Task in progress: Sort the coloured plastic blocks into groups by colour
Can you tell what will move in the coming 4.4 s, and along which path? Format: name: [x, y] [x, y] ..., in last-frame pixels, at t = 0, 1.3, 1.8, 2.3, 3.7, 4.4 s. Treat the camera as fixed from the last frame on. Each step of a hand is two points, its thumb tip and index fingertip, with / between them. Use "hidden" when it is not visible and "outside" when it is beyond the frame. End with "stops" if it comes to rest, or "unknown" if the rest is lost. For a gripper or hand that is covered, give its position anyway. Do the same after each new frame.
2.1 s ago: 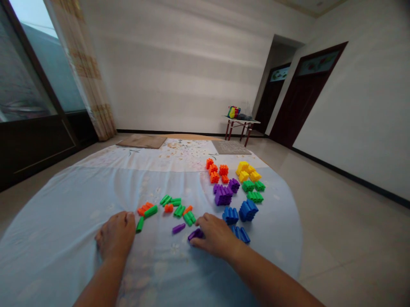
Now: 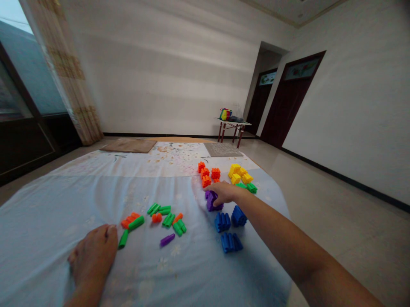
purple single block: [167, 240] [193, 214] [218, 188] hidden hidden hidden
green double block: [136, 223] [136, 223] [136, 223] [136, 223] [136, 223] [162, 238]
right hand: [215, 207]/[204, 190] [195, 226]/[187, 207] [222, 198]/[214, 186] [211, 212]/[204, 202] [183, 259]/[175, 257] [161, 250]/[161, 235]

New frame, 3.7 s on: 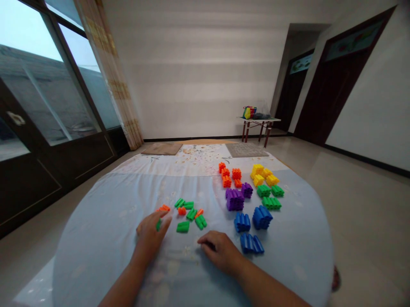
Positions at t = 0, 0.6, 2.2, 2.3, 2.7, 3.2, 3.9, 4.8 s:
green double block: [183, 227] [186, 228] [235, 220] [249, 207] [270, 195] [274, 198] hidden hidden
green double block: [201, 222] [201, 222] [201, 222] [201, 222] [201, 222] [201, 222] [197, 227] [255, 184]
left hand: [168, 220]/[168, 214] [148, 215]/[150, 215] unknown
right hand: [203, 248]/[197, 245] [185, 238]/[186, 225] [240, 232]/[229, 210] [255, 220]/[245, 199] [274, 200]/[265, 188] [268, 190]/[260, 181] [202, 233]/[191, 221] [256, 192]/[248, 177]

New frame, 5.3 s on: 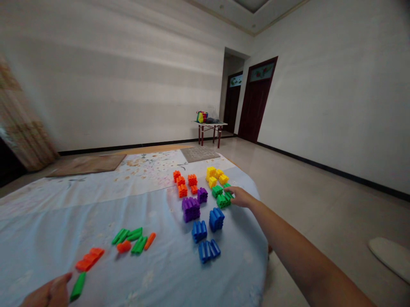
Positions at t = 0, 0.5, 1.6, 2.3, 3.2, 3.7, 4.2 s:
green double block: [135, 234] [135, 234] [135, 234] [153, 233] [154, 251] [155, 263] [155, 254]
green single block: [78, 286] [78, 286] hidden [110, 264] [114, 295] stops
orange triple block: [90, 259] [90, 259] [83, 270] [119, 261] [135, 271] stops
orange double block: [124, 246] [124, 246] hidden hidden [142, 295] [139, 302] [139, 302]
right hand: [233, 201]/[223, 191] [219, 194]/[211, 187] [66, 298]/[82, 269] [100, 284]/[116, 257] [142, 261]/[139, 257] [161, 263]/[148, 259] [162, 258]/[145, 250]

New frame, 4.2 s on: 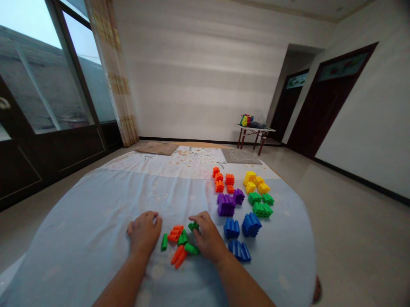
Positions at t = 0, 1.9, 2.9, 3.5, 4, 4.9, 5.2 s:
green double block: [193, 226] [262, 202] [260, 205] [260, 205] [260, 205] hidden hidden
green double block: [183, 238] [183, 238] [183, 238] [192, 223] [193, 224] [267, 198] [263, 203]
right hand: [198, 232]/[187, 220] [265, 206]/[258, 195] [184, 248]/[183, 234] [188, 229]/[191, 220] [195, 234]/[190, 219] [273, 206]/[263, 194] [272, 210]/[261, 198]

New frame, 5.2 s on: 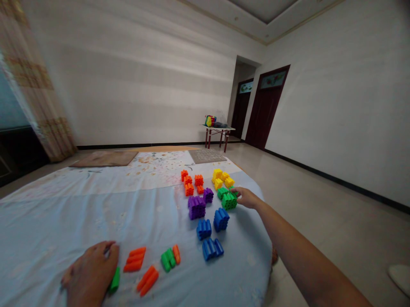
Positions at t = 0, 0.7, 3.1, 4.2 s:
orange triple block: [135, 260] [135, 260] [198, 176] [199, 177]
orange double block: [147, 281] [147, 281] hidden [146, 269]
right hand: [238, 202]/[229, 193] [187, 224]/[176, 219] [197, 177]/[201, 174] [143, 282]/[145, 263]

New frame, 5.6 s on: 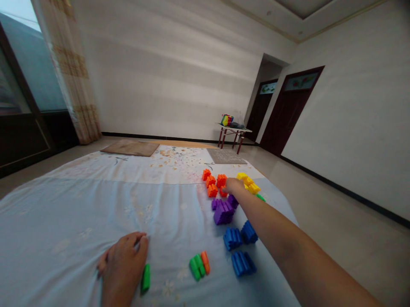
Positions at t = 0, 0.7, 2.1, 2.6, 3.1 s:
green double block: [197, 267] [197, 266] [260, 191] [260, 199] [258, 204]
right hand: [221, 188]/[224, 185] [202, 284]/[192, 252] [261, 195]/[262, 189] [258, 203]/[259, 198] [251, 201]/[250, 198]

